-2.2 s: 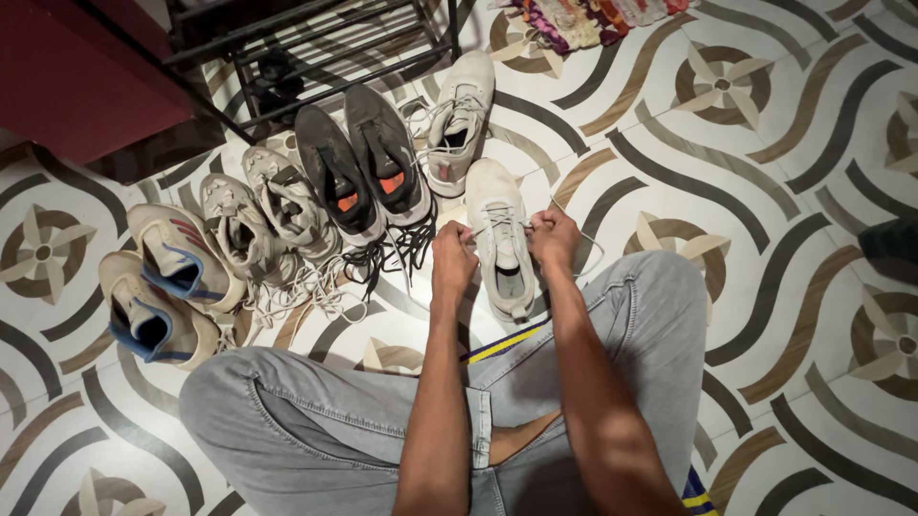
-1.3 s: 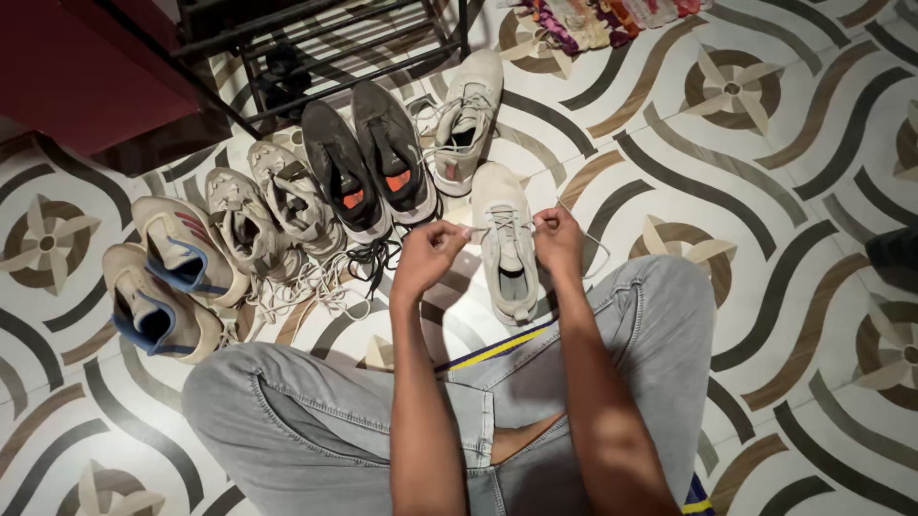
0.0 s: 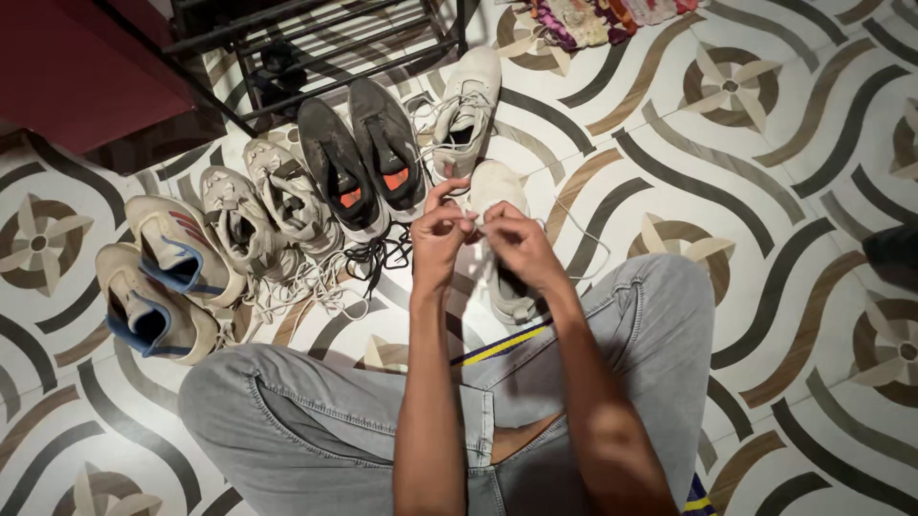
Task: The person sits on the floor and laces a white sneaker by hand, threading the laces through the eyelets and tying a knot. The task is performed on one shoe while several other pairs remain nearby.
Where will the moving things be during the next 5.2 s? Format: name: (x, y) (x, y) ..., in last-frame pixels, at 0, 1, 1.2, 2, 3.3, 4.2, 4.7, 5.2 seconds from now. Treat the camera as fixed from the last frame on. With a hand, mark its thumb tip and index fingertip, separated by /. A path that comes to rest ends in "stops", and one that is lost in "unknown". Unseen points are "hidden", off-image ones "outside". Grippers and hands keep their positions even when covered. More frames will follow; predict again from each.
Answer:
white shoelace: (495, 224) (511, 212) (510, 215) (507, 224) (505, 221) (511, 220) stops
left hand: (472, 223)/(471, 216) (505, 219)/(505, 209) (498, 224)/(498, 216) (499, 235)/(495, 240) (498, 239)/(501, 234) (511, 241)/(511, 230) (512, 236)/(508, 228) (500, 209)/(505, 208)
right hand: (480, 234)/(476, 231) (524, 211)/(525, 204) (515, 217)/(523, 202) (519, 250)/(528, 234) (519, 244)/(527, 230) (505, 275)/(516, 259) (514, 282)/(515, 275) (504, 271)/(526, 263)

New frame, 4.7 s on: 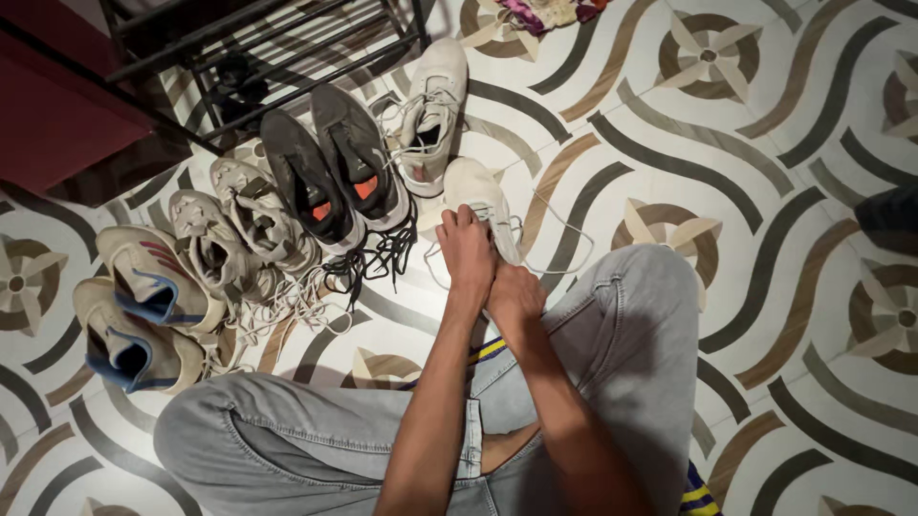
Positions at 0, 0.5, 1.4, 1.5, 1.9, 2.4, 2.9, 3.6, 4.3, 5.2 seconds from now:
white shoelace: (488, 218) (488, 223) (473, 225) (473, 224) (468, 225) (488, 227) (489, 229) stops
left hand: (488, 234)/(484, 227) (468, 210)/(474, 209) (398, 191)/(401, 193) (376, 196)/(379, 189) (374, 210)/(370, 210) (483, 242)/(485, 230) (484, 244)/(475, 223) (483, 237)/(479, 215) (498, 259)/(462, 205) (473, 286)/(478, 235)
right hand: (495, 280)/(496, 273) (481, 272)/(503, 262) (503, 228)/(495, 224) (495, 230)/(491, 224) (480, 270)/(498, 235) (507, 255)/(505, 238) (508, 254)/(504, 236) (501, 236)/(500, 234) (627, 200)/(634, 197) (509, 243)/(517, 245)

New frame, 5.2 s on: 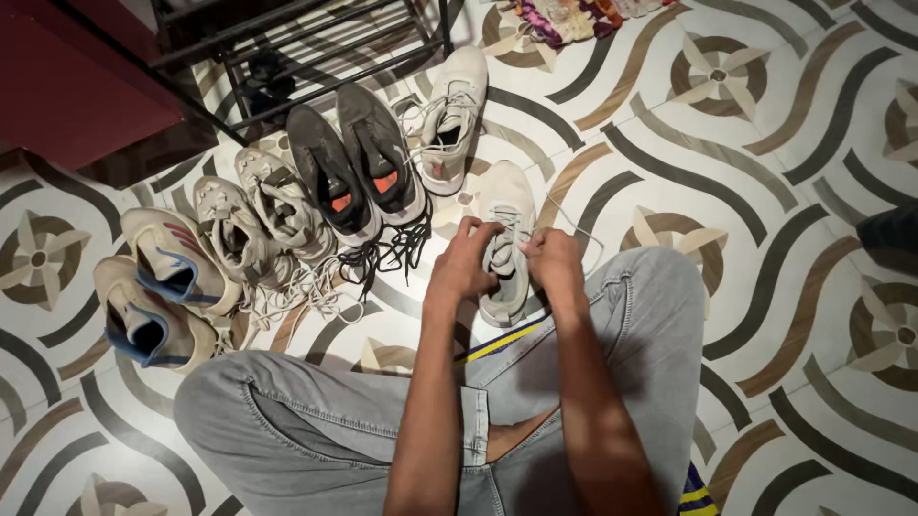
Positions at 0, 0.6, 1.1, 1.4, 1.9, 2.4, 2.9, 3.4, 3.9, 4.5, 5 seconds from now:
white shoelace: (514, 225) (516, 226) (506, 227) (506, 227) (506, 227) (504, 221) (504, 224) (501, 223) (496, 218) (498, 213) (488, 209)
left hand: (491, 281)/(498, 232) (494, 264)/(503, 240) (494, 269)/(505, 251) (492, 271)/(502, 251) (487, 268)/(494, 235) (477, 255)/(484, 239) (475, 255)/(482, 233) (474, 260)/(483, 238) (473, 256)/(483, 233) (488, 259)/(491, 228) (483, 254)/(488, 225)
right hand: (527, 243)/(534, 244) (580, 212)/(589, 207) (507, 279)/(534, 275) (512, 271)/(515, 269) (508, 264)/(519, 236) (522, 224)/(523, 227) (524, 227)/(517, 229) (535, 213)/(559, 214) (629, 117)/(604, 120) (535, 207)/(534, 209) (495, 196)/(501, 183)

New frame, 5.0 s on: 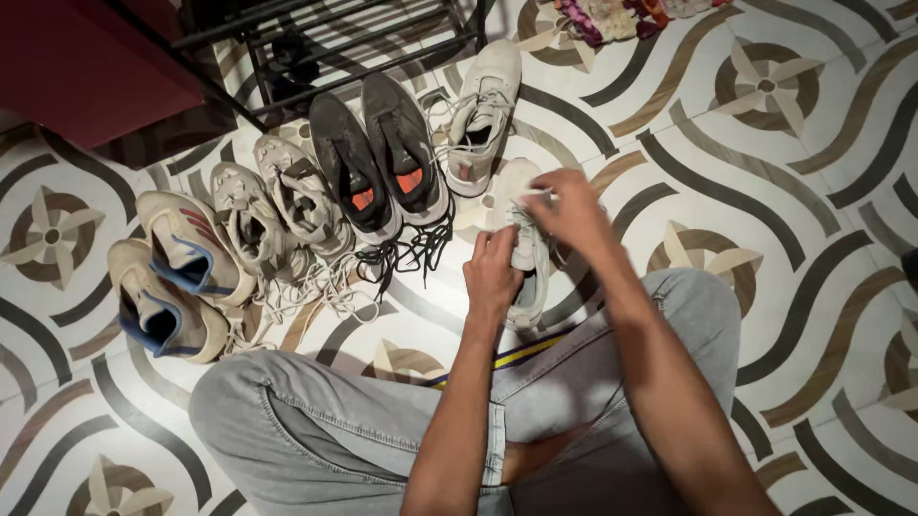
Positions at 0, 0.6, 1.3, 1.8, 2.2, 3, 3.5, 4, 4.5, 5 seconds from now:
white shoelace: (524, 218) (525, 223) (521, 224) (520, 223) (521, 224) (517, 223) (526, 226) (527, 227) (530, 226) (534, 239)
left hand: (509, 261)/(518, 232) (507, 256)/(516, 239) (503, 259)/(512, 238) (503, 257)/(511, 234) (512, 257)/(512, 233) (510, 227)/(496, 216) (504, 227)/(508, 219) (508, 228)/(508, 227) (433, 206)/(438, 200) (515, 247)/(505, 234)
right hand: (528, 202)/(535, 189) (537, 233)/(533, 230) (535, 237)/(535, 231) (532, 233)/(533, 230) (527, 233)/(529, 229) (525, 236)/(526, 224) (523, 252)/(529, 230) (533, 237)/(539, 232) (489, 249)/(488, 224) (586, 198)/(559, 211)

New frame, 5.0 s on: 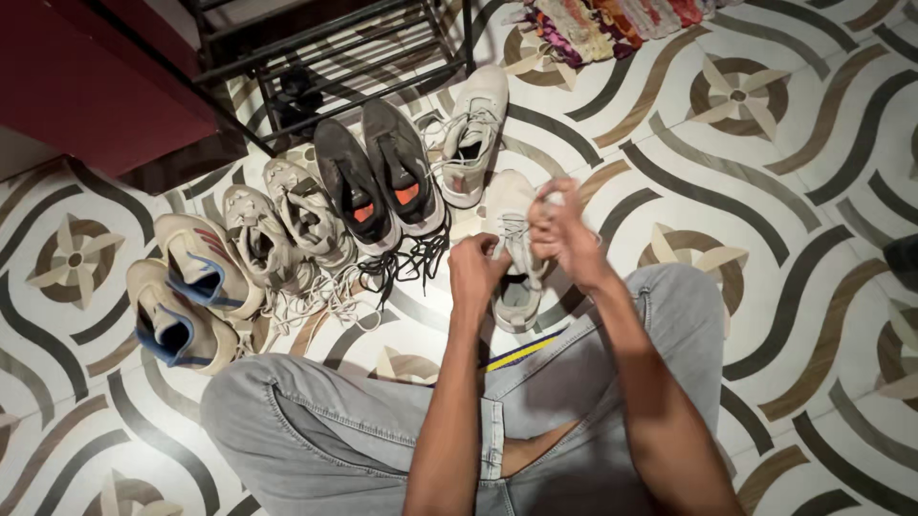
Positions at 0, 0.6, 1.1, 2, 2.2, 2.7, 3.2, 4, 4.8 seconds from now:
left hand: (505, 248)/(496, 237) (486, 245)/(488, 239) (487, 244)/(490, 239) (489, 246)/(490, 241) (492, 246)/(490, 239) (489, 241)/(488, 238) (480, 238)/(481, 240) (451, 228)/(441, 208) (456, 273)/(448, 260)
right hand: (565, 197)/(541, 210) (502, 239)/(507, 233) (504, 246)/(506, 237) (504, 249)/(505, 242) (501, 249)/(508, 246) (500, 248)/(500, 239) (485, 279)/(507, 281) stops

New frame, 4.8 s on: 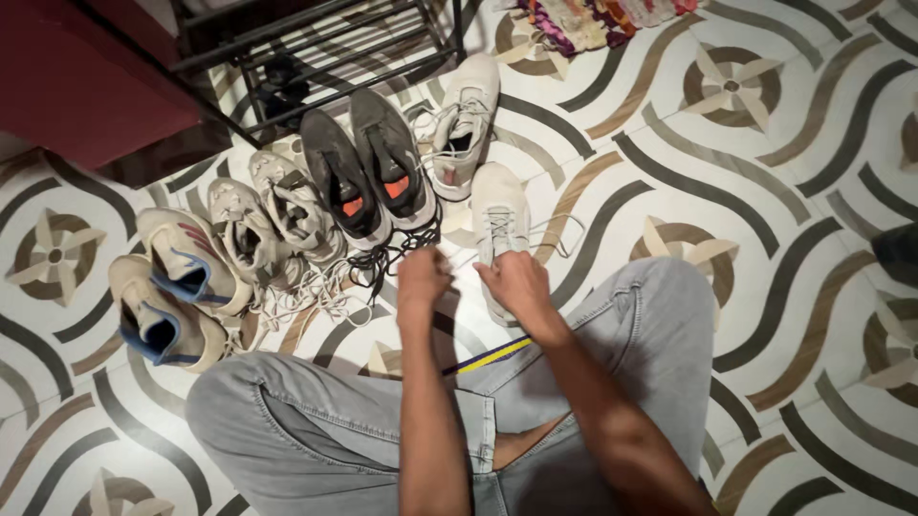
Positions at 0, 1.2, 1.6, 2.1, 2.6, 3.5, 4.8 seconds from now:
left hand: (448, 269)/(440, 256) (505, 276)/(487, 227) (504, 265)/(502, 249) (500, 266)/(499, 246) (495, 265)/(497, 249) (494, 270)/(498, 221) (481, 243)/(485, 222)
right hand: (477, 268)/(499, 279) (512, 268)/(517, 230) (525, 261)/(531, 248) (514, 259)/(525, 238) (516, 257)/(525, 239) (517, 266)/(525, 221) (529, 227)/(523, 218)

